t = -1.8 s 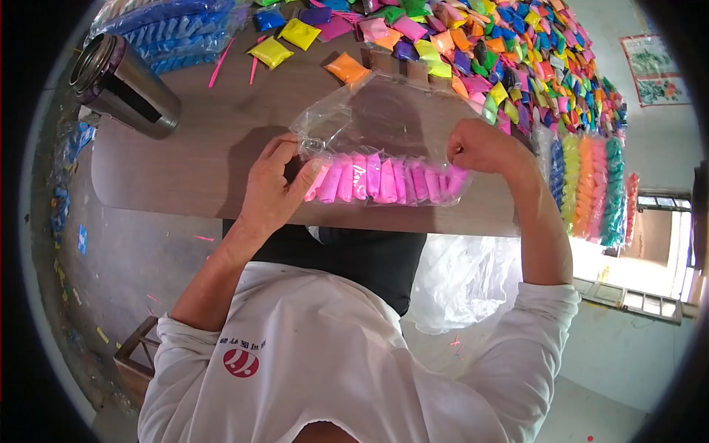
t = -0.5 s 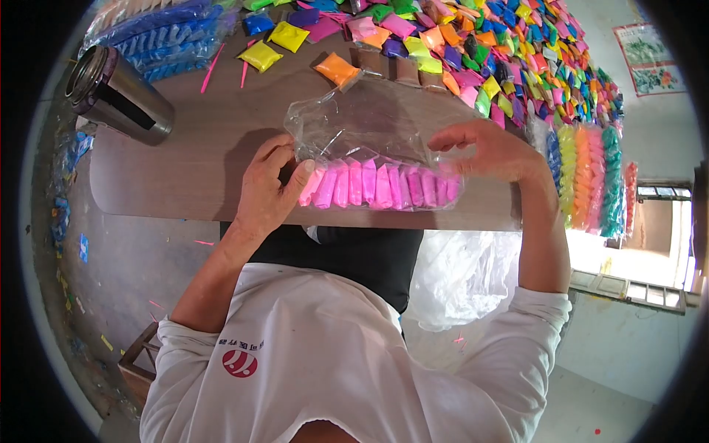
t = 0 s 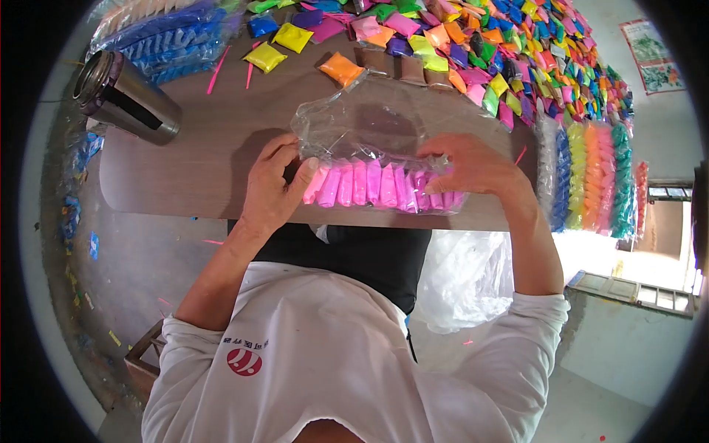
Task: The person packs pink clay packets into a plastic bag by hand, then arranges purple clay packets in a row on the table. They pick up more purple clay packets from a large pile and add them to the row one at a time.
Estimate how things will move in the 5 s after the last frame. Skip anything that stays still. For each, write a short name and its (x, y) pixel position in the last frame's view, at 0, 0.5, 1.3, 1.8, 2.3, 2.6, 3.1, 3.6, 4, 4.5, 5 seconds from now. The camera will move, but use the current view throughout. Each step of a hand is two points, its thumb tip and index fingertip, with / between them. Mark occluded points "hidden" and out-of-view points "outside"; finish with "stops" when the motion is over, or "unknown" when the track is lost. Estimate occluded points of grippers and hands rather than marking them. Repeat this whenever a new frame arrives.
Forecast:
clear plastic bag of pink clay packets: (381, 179) (378, 180) (384, 181) (385, 186) (386, 187) (387, 188) (388, 191) (395, 191) (402, 186) (424, 172) (425, 179)
left hand: (315, 164)/(299, 159) (314, 165)/(301, 154) (311, 163)/(299, 155) (312, 163)/(298, 155) (313, 163)/(301, 157) (313, 161)/(304, 159) (315, 161)/(304, 155) (311, 156)/(302, 155) (308, 152)/(302, 150) (285, 134)/(275, 138) (441, 212)/(434, 208)
right hand: (431, 188)/(423, 155) (393, 195)/(382, 154) (460, 188)/(456, 167) (455, 180)/(453, 173) (478, 183)/(476, 158) (470, 209)/(469, 181) (454, 204)/(451, 192) (461, 196)/(462, 191) (472, 190)/(467, 174) (463, 166)/(466, 161) (458, 173)/(455, 163)

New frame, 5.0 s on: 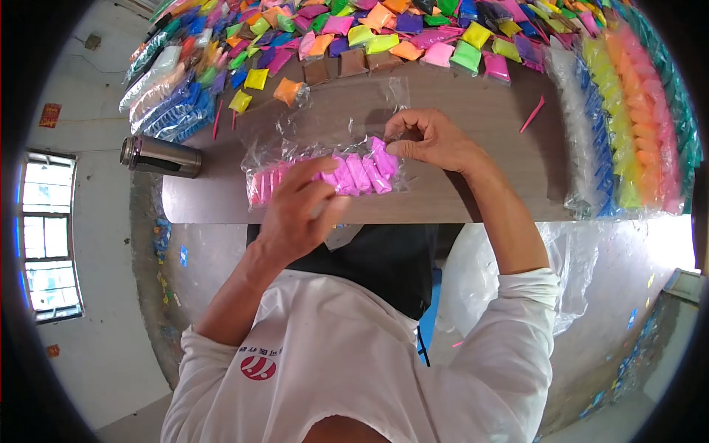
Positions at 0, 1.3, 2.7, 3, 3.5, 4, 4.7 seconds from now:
clear plastic bag of pink clay packets: (321, 168) (324, 161) (331, 158) stops
left hand: (340, 200)/(332, 197) (350, 172)/(341, 167) (370, 111)/(363, 122) (383, 118)/(364, 136) (388, 123)/(376, 128) (394, 130)/(379, 136) (390, 109)/(374, 131)
right hand: (387, 152)/(391, 142) (394, 150)/(387, 139) (405, 133)/(408, 129) (403, 134)/(406, 128) (401, 137)/(395, 128) (408, 135)/(405, 129) (399, 146)/(403, 132)

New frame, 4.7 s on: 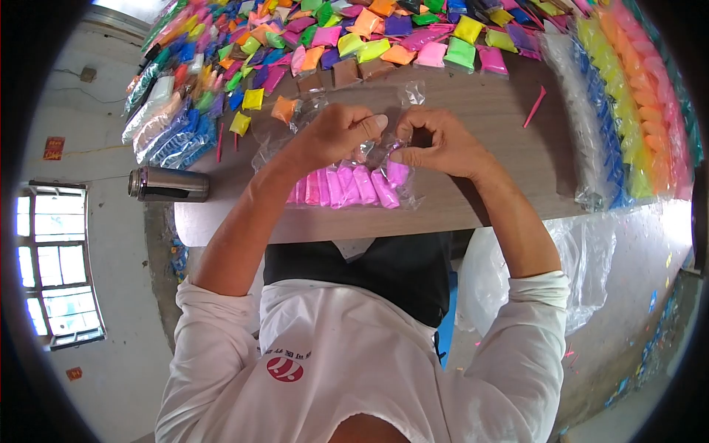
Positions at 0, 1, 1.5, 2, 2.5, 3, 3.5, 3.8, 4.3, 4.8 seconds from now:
clear plastic bag of pink clay packets: (335, 177) (338, 176) (341, 178) (348, 181) (337, 185) (309, 192) (294, 196) (300, 193) (298, 193) (311, 194)
left hand: (384, 121)/(372, 144) (392, 149)/(382, 151) (395, 148)/(376, 157) (412, 150)/(382, 159) (382, 134)/(367, 152) (298, 122)/(304, 142) (274, 162)/(280, 173) (272, 161)/(272, 174) (280, 159)/(283, 156) (306, 168)/(302, 171)
right hand: (398, 158)/(401, 142) (400, 158)/(396, 151) (413, 147)/(411, 139) (407, 131)/(402, 124) (431, 138)/(414, 114) (371, 189)/(381, 166) (311, 212)/(305, 188) (299, 215)/(303, 174) (303, 214)/(311, 176) (345, 194)/(365, 168)

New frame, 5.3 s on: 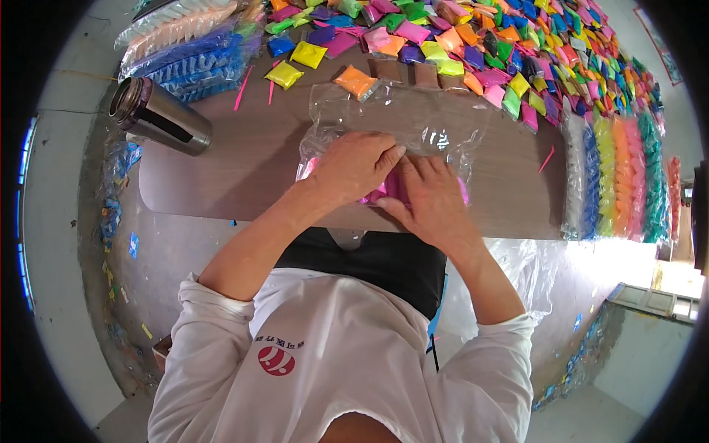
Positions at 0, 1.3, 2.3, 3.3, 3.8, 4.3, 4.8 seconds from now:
clear plastic bag of pink clay packets: (384, 177) (380, 182) (385, 180) (382, 187) (377, 189) (372, 179) (375, 170)
left hand: (399, 151)/(383, 151) (364, 178)/(344, 169) (361, 180)/(345, 170) (343, 174)/(343, 160) (294, 189)/(314, 180) (286, 147)/(297, 165) (288, 172)/(284, 194)
right hand: (380, 199)/(401, 160) (388, 139)/(394, 110) (373, 104)/(376, 89) (382, 202)/(383, 190) (384, 200)/(380, 194) (375, 192)/(372, 184) (379, 192)/(377, 180)

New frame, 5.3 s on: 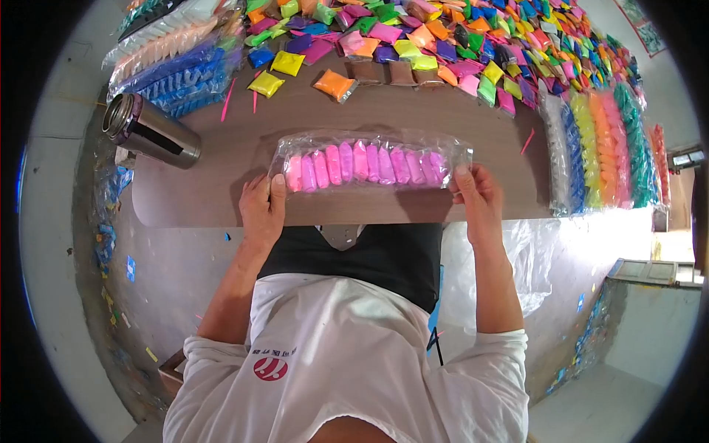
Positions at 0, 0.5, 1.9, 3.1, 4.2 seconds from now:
clear plastic bag of pink clay packets: (369, 163) (369, 164) (378, 163) (380, 165) (444, 163)
right hand: (458, 169)/(454, 174) (447, 182)/(454, 184) (364, 198)/(371, 144) (356, 182)/(342, 157) (439, 134)/(441, 123)

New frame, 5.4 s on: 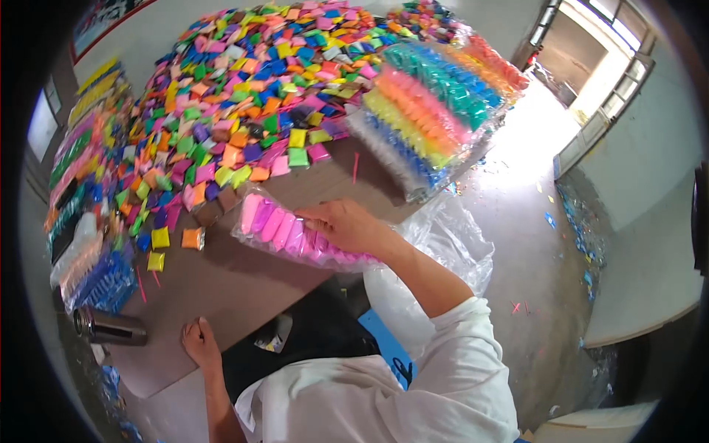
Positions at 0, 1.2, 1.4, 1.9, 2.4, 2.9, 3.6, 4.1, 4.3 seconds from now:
clear plastic bag of pink clay packets: (305, 237) (511, 55) (495, 50) (483, 63) (482, 65) (471, 55) stops
left hand: (201, 319)/(205, 332) (263, 268)/(258, 281) (263, 269)/(258, 281) (263, 270)/(261, 279) (262, 272)/(259, 282) (266, 264)/(264, 271) (266, 275)/(260, 285) (272, 281)/(267, 289) (269, 282)/(266, 290)
right hand: (311, 225)/(301, 214) (514, 42)/(511, 36) (497, 39)/(495, 35) (487, 48)/(489, 49) (485, 62)/(486, 55) (483, 42)/(472, 51) (270, 219)/(268, 209) stops

